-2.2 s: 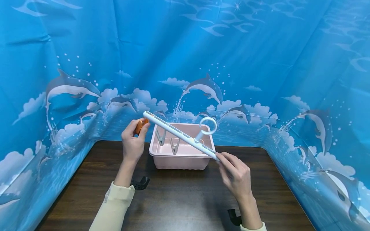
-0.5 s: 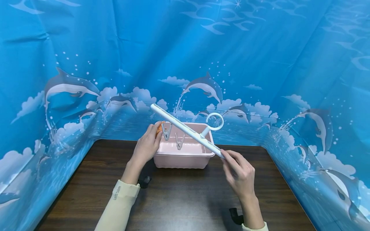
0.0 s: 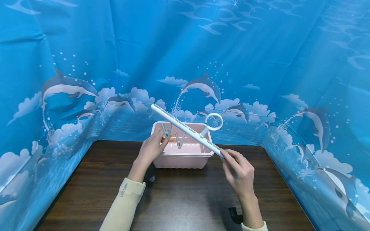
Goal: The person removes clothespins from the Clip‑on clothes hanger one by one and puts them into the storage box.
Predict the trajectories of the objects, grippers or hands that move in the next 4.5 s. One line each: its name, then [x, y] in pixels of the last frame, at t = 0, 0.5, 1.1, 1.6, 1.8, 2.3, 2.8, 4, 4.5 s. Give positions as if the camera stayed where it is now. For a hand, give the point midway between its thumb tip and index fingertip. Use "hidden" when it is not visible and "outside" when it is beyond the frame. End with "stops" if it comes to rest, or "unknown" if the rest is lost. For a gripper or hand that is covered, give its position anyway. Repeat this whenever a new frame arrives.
gray clothespin: [167, 132] [167, 132] [164, 132] [163, 133] [163, 133] [160, 132] [156, 128] stops
left hand: [164, 138] [160, 125] [158, 122] [164, 129] [164, 129] [161, 129] [160, 127] stops

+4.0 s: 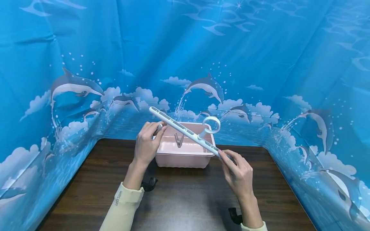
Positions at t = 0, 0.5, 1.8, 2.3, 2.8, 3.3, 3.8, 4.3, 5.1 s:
light blue clothes hanger: [198, 139] [197, 139] [198, 139] [207, 135] [213, 132] [210, 133] [209, 133] [208, 133] [202, 136]
gray clothespin: [158, 128] [159, 129] [160, 130] [153, 127] [174, 138] [177, 136] hidden hidden hidden
gray clothespin: [179, 141] [179, 140] [177, 142] [187, 135] [193, 129] [191, 131] [190, 131] [189, 132] [183, 135]
left hand: [162, 126] [161, 126] [161, 125] [155, 122] [175, 136] [175, 137] [176, 139] [182, 131] [183, 137]
right hand: [216, 154] [215, 155] [216, 156] [223, 154] [228, 152] [226, 152] [224, 152] [224, 152] [218, 154]

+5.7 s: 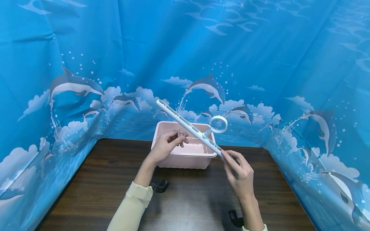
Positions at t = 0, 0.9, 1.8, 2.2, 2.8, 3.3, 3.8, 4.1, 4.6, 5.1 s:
light blue clothes hanger: [202, 137] [202, 136] [204, 136] [205, 136] [208, 134] [207, 134] [206, 135] [203, 136] [198, 142] [193, 152]
gray clothespin: [183, 135] [181, 131] [180, 134] [173, 133] [176, 132] [178, 133] [196, 150] stops
left hand: [181, 139] [179, 133] [177, 132] [173, 130] [173, 132] [174, 134] [173, 130] [165, 126] [169, 132] [164, 140]
right hand: [219, 156] [218, 156] [220, 156] [220, 156] [222, 155] [222, 154] [220, 155] [218, 156] [218, 160] [214, 166]

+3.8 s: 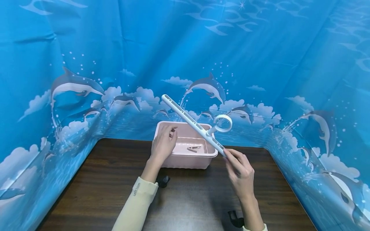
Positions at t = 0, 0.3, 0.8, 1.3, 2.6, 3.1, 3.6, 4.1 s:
light blue clothes hanger: [206, 135] [203, 136] [198, 142] [193, 152] [184, 192] [184, 190] stops
left hand: [173, 130] [165, 126] [170, 132] [165, 140] [156, 194] [156, 190] stops
right hand: [220, 155] [219, 156] [218, 160] [214, 166] [203, 196] [202, 193] stops

